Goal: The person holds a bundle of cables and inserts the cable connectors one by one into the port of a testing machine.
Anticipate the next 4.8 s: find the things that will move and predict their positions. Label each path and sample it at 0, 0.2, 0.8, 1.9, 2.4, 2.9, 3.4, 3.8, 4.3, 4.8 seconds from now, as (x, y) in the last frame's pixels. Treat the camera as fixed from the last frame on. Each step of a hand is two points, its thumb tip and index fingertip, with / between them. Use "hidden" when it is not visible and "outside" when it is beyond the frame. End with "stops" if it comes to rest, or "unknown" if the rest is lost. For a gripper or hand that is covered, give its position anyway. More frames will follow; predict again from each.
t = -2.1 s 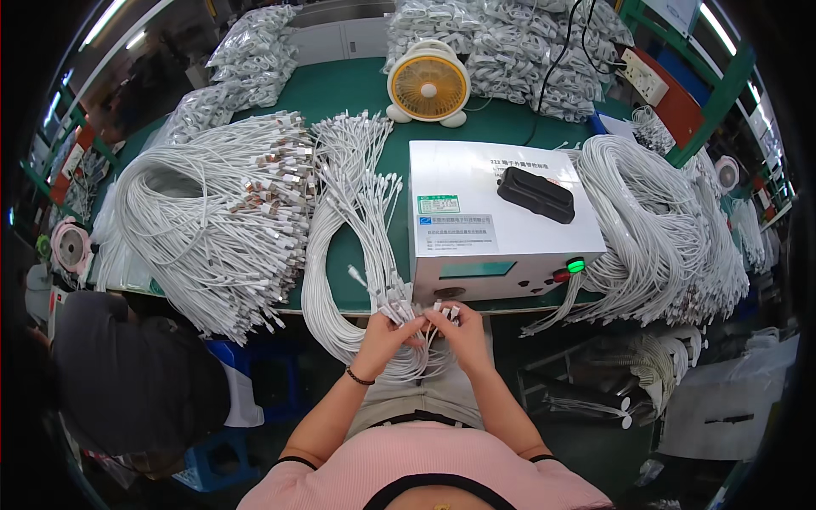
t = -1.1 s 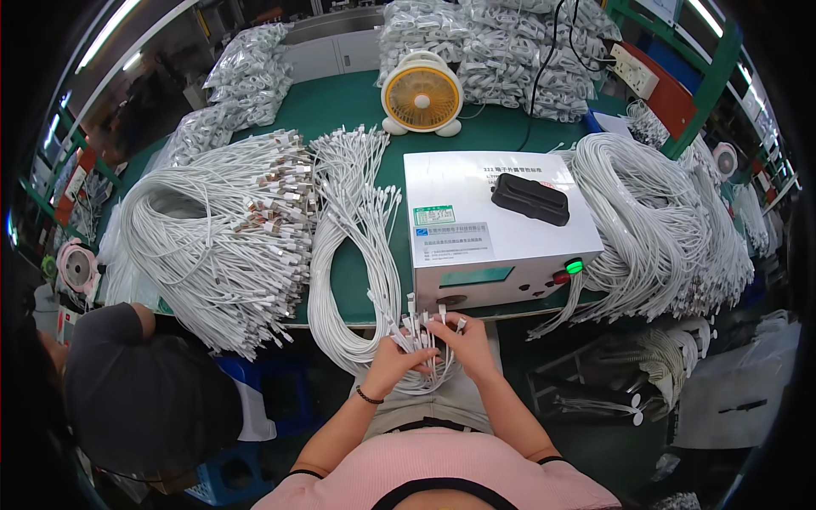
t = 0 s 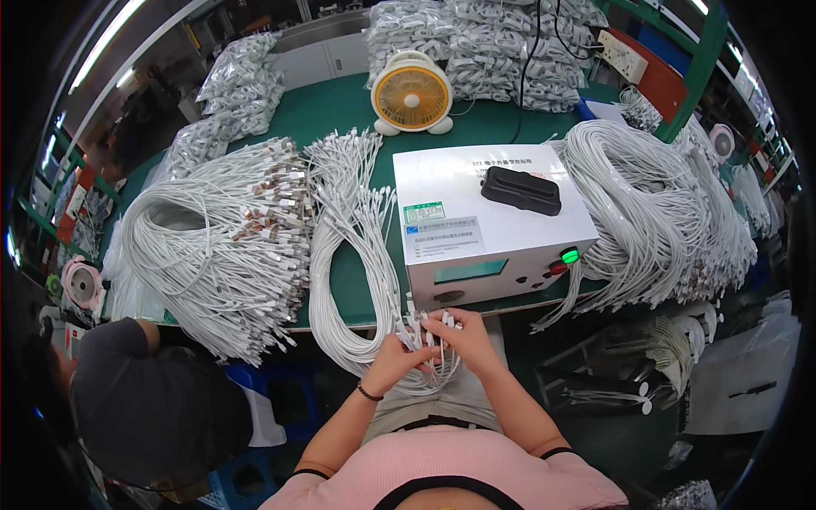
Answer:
left hand: (435, 347)/(435, 340) (428, 338)/(431, 337) (420, 332)/(420, 323) (413, 314)/(410, 312) (413, 321)/(410, 314) (435, 339)/(425, 329) (409, 322)/(404, 313) (420, 325)/(414, 315) (420, 326)/(418, 320) (422, 324)/(420, 319)
right hand: (434, 316)/(431, 319) (444, 313)/(439, 316) (444, 304)/(438, 304) (444, 304)/(441, 311) (437, 319)/(438, 319) (435, 318)/(433, 319) (443, 309)/(438, 310) (433, 318)/(432, 318) (440, 307)/(437, 308) (431, 319)/(431, 318)

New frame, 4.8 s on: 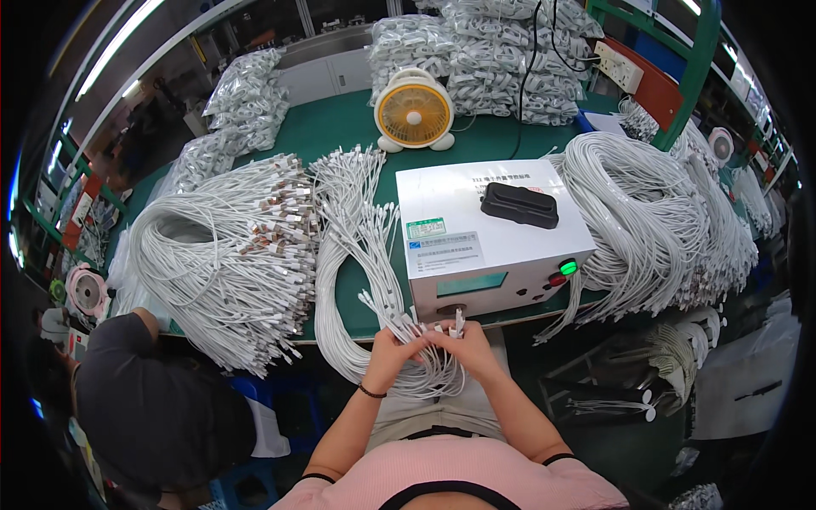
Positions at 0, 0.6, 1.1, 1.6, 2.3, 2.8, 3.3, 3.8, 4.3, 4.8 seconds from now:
left hand: (425, 337)/(423, 331) (415, 326)/(417, 327) (425, 342)/(428, 339) (418, 332)/(423, 333) (420, 336)/(426, 332) (426, 340)/(431, 335) (420, 334)/(424, 332) (424, 343)/(427, 340) (419, 334)/(424, 331) (431, 349)/(435, 346)
right hand: (434, 332)/(434, 331) (444, 319)/(443, 320) (438, 331)/(437, 332) (443, 320)/(441, 322) (448, 320)/(443, 323) (435, 333)/(433, 336) (446, 319)/(443, 321) (437, 333)/(438, 330) (444, 321)/(443, 326) (435, 338)/(434, 337)

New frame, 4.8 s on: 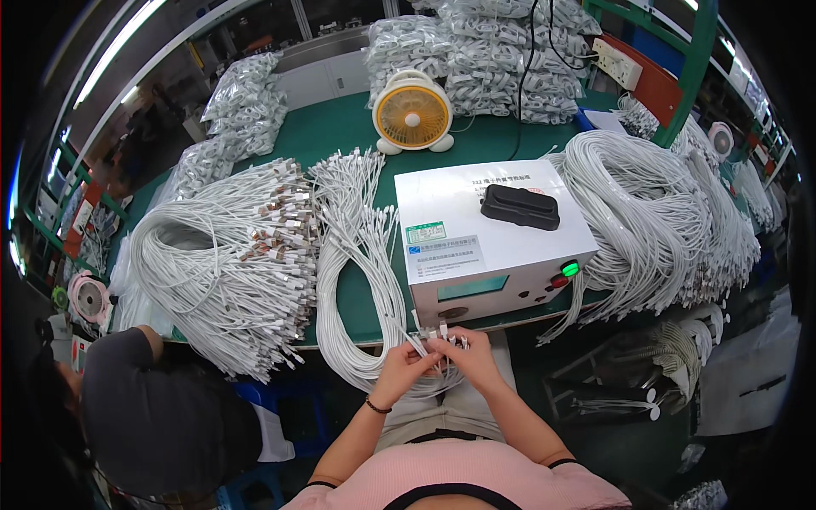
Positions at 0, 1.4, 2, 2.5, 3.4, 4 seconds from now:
bundle of white cables: (436, 370) (440, 370) (451, 367) stops
left hand: (433, 352)/(438, 349) (429, 345)/(432, 343) (436, 344)/(442, 343) (437, 335)/(440, 337) (426, 336)/(424, 328) (416, 341)/(395, 326)
right hand: (437, 341)/(436, 340) (448, 323)/(444, 328) (455, 326)/(453, 326) (454, 315)/(454, 318) (457, 317)/(454, 319) (455, 324)/(454, 324)

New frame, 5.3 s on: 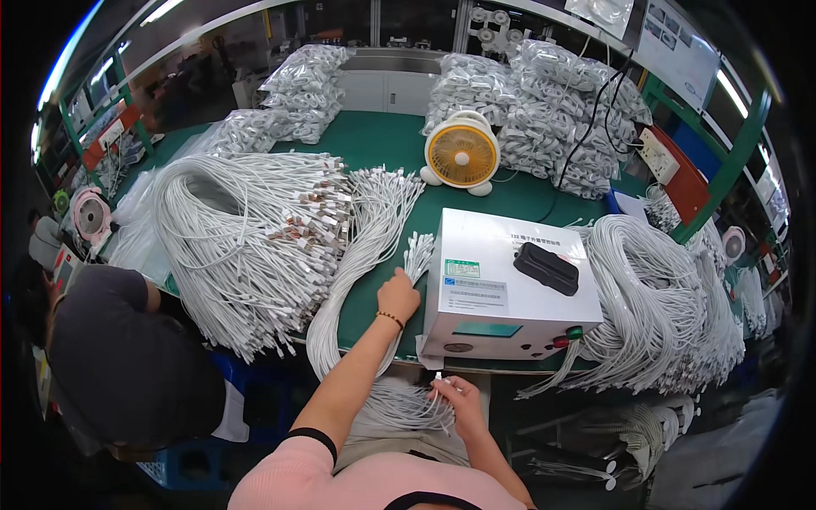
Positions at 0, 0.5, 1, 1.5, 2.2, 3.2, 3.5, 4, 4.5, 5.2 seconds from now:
bundle of white cables: (418, 411) (432, 409) (439, 399) (442, 397) (440, 397) (437, 402) (436, 403) (436, 400) hidden hidden
bundle of white cables: (403, 288) (385, 332) (391, 352) (396, 349) (397, 348) (406, 366) (391, 364) stops
left hand: (418, 287)/(400, 278) (386, 323)/(402, 320) (414, 363)/(415, 357) (415, 351)/(417, 347) (418, 351)/(417, 348) (423, 378)/(424, 372) (407, 372)/(412, 366) (404, 370)/(409, 364) (407, 371)/(410, 364) (411, 366)/(411, 358)
right hand: (440, 383)/(436, 386) (452, 370)/(446, 372) (450, 361)/(446, 360) (454, 353)/(449, 355) (449, 357)/(442, 358) (450, 358)/(446, 355) (453, 355)/(446, 355) (455, 348)/(447, 344) (458, 353)/(450, 351) (456, 359)/(447, 356)

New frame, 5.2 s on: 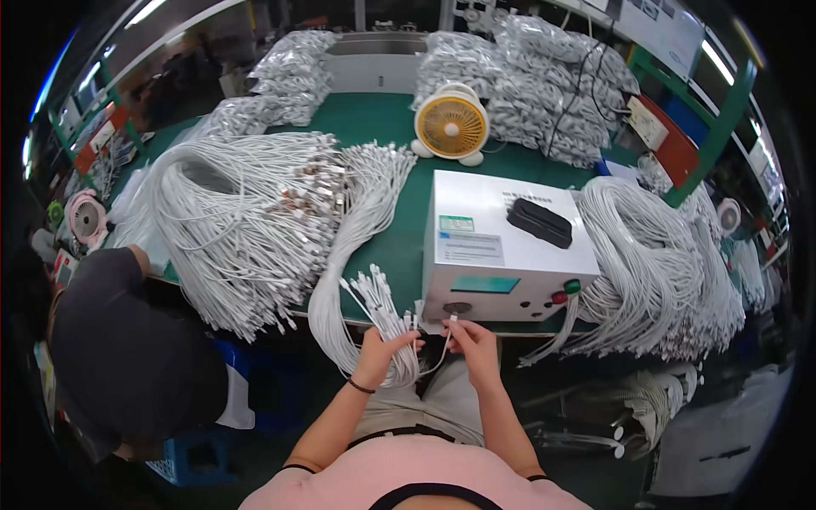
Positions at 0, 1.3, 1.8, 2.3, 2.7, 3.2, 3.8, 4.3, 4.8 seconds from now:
bundle of white cables: (393, 329) (403, 321) (404, 327) (406, 323) (411, 328) stops
left hand: (412, 334)/(412, 326) (426, 330)/(424, 321) (425, 338)/(425, 330) (424, 326)/(425, 320) (429, 336)/(429, 329) (424, 333)/(421, 324) (427, 329)/(422, 323) (423, 335)/(425, 329) (427, 329)/(426, 321)
right hand: (456, 324)/(448, 323) (450, 321)/(442, 323) (447, 326)/(441, 329) (453, 320)/(449, 324) (440, 328)/(437, 330) (447, 326)/(444, 328) (449, 318)/(449, 325) (448, 323)/(446, 327) (451, 317)/(450, 320)

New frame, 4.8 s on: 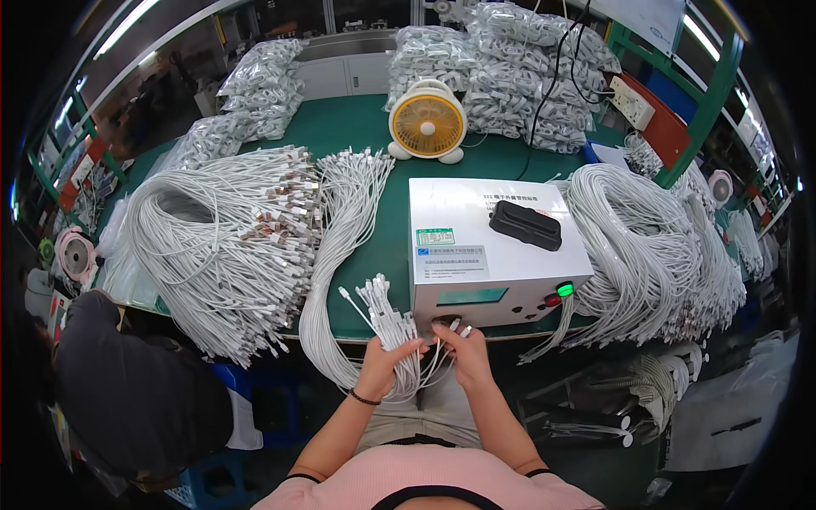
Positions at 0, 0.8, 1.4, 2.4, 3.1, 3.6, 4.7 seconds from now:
left hand: (416, 341)/(415, 332) (417, 340)/(411, 334) (411, 341)/(412, 337) (412, 356)/(411, 350) (420, 350)/(420, 341) (407, 335)/(409, 333) (415, 343)/(416, 337)
right hand: (440, 326)/(440, 329) (439, 326)/(439, 328) (440, 333)/(434, 334) (441, 334)/(435, 335) (430, 341)/(426, 340) (441, 328)/(435, 330) (442, 327)/(438, 330)

